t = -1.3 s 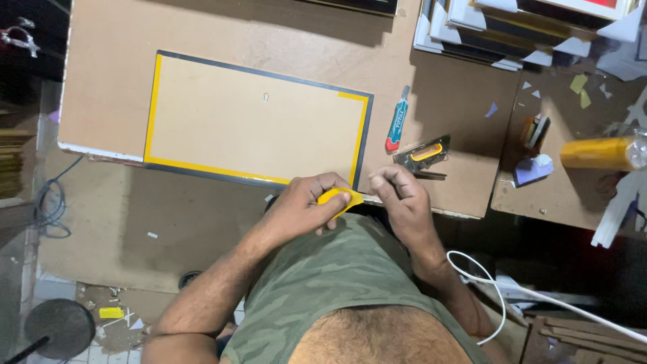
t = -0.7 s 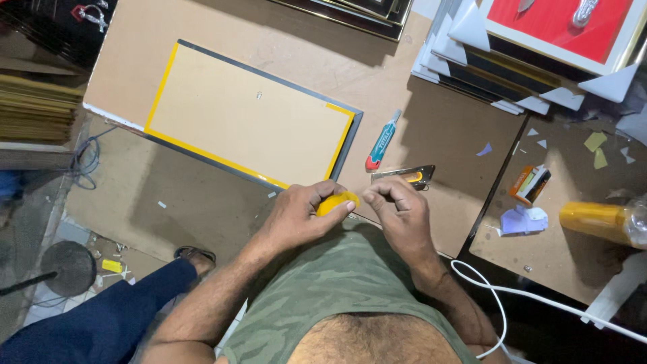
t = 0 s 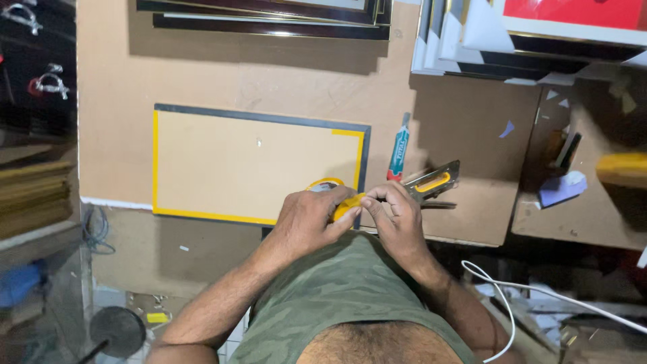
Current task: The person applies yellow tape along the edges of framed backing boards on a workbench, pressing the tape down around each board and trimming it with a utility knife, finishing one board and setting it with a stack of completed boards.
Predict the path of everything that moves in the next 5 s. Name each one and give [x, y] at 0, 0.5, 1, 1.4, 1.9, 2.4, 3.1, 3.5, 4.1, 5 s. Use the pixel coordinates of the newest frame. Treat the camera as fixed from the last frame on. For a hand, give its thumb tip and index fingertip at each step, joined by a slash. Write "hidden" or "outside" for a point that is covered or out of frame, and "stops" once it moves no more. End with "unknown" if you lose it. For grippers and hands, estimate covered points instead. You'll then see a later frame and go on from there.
yellow tape roll: [332, 197] [196, 122] [199, 120] [199, 117] [210, 116] [141, 103] [159, 110] [161, 109] [154, 105] [146, 105]
teal and red utility knife: [399, 149] [399, 149] [399, 149] [399, 149] [399, 149] [399, 149] [399, 149] [399, 149] [399, 149] [219, 135]
left hand: [357, 212]/[353, 192] [224, 133]/[216, 122] [221, 121]/[226, 119] [224, 121]/[225, 115] [233, 120]/[233, 114] [155, 116]/[161, 110] [166, 122]/[172, 116] [169, 122]/[173, 113] [168, 121]/[168, 113] [161, 120]/[160, 101]
right hand: [367, 200]/[372, 200] [344, 145]/[348, 147] [341, 134]/[345, 137] [315, 137]/[332, 126] [295, 157]/[335, 128] [304, 155]/[337, 128] [305, 154]/[335, 128] [299, 149]/[336, 126] [186, 153]/[230, 116] [210, 147]/[223, 127]

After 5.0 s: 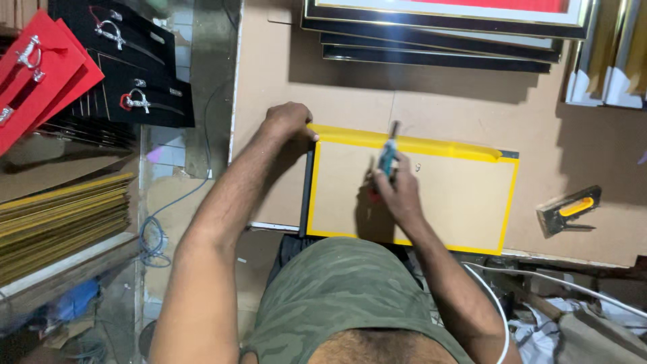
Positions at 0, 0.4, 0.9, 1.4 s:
yellow tape roll: [301, 127] [305, 126] [306, 123] [281, 117]
teal and red utility knife: [387, 160] [319, 163] [317, 167] [354, 193]
left hand: [318, 143]/[310, 124] [320, 142]/[316, 130] [317, 140]/[314, 127] [306, 131]/[308, 109]
right hand: [380, 172]/[393, 152] [316, 180]/[329, 146] [313, 184]/[323, 155] [362, 189]/[370, 168]

